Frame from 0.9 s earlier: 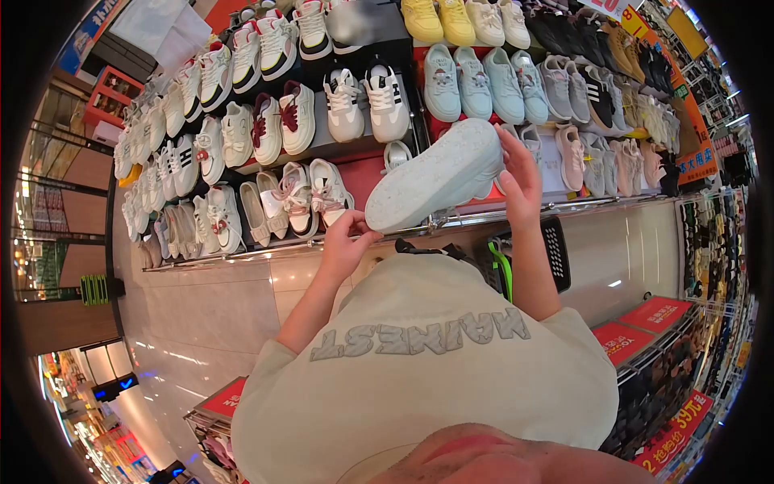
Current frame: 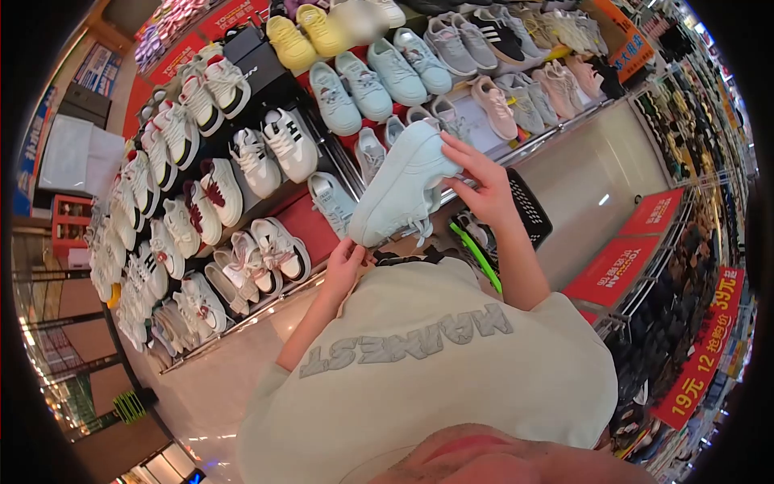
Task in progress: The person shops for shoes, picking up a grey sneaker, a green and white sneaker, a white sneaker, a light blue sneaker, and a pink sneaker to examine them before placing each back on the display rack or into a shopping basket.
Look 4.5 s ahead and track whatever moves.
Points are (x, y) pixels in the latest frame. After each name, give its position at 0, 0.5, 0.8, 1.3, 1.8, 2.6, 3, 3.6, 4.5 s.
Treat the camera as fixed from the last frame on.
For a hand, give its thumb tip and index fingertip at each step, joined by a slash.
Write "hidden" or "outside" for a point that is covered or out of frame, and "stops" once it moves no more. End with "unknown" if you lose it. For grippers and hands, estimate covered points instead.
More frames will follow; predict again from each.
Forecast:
light blue sneaker: (403, 184) (484, 164) (492, 133) (478, 125) stops
black shopping basket with green handle: (513, 227) (513, 227) (513, 227) (513, 227) (513, 227) (519, 217) (517, 231) (477, 272) (441, 279)
left hand: (361, 245)/(367, 242) (441, 215)/(443, 215) (428, 218)/(426, 217) (412, 233)/(411, 236) (440, 222)/(438, 226) (423, 254)/(422, 255) (377, 320)/(376, 317) (386, 333)/(381, 319) (383, 301)/(378, 290)
right hand: (456, 181)/(445, 146) (525, 129)/(511, 113) (500, 96)/(486, 90) (472, 84)/(466, 80) (495, 160)/(498, 161) (489, 239)/(499, 234) (486, 246)/(493, 245) (424, 310)/(441, 287) (443, 338)/(447, 335)

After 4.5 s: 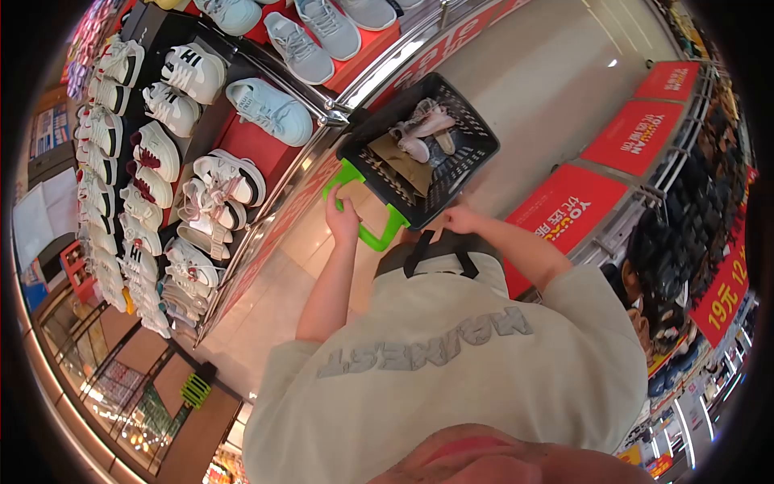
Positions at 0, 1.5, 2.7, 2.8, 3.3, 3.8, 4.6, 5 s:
black shopping basket with green handle: (418, 152) (419, 142) (487, 104) (488, 97) (484, 111) stops
pink knit sneaker: (428, 125) (426, 106) (549, 116) (562, 131) (444, 170) (276, 265) (207, 275) (189, 280)
left hand: (347, 197)/(340, 185) (350, 196)/(344, 192) (448, 106)/(431, 90) (462, 98)/(437, 84) (387, 160)/(441, 138) (243, 275)/(266, 242) (194, 299)/(197, 276) (194, 307)/(196, 275)
right hand: (443, 225)/(447, 220) (442, 127)/(443, 121) (558, 111)/(563, 90) (576, 113)/(579, 86) (493, 162)/(493, 109) (256, 293)/(212, 248) (217, 304)/(193, 280) (231, 312)/(219, 272)

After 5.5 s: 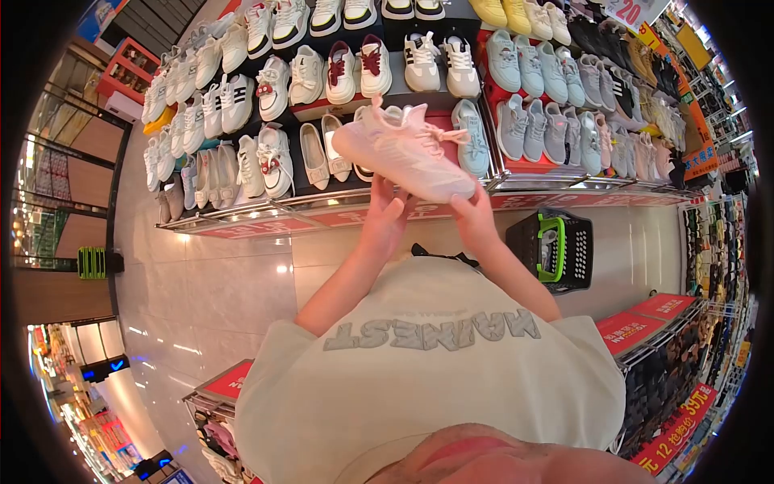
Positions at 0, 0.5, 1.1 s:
pink knit sneaker: (404, 155) (422, 173) (416, 174)
left hand: (395, 193)/(386, 161) (360, 193)/(362, 172) (351, 194)/(364, 165)
right hand: (450, 195)/(452, 172) (487, 201)/(471, 173) (482, 201)/(469, 171)

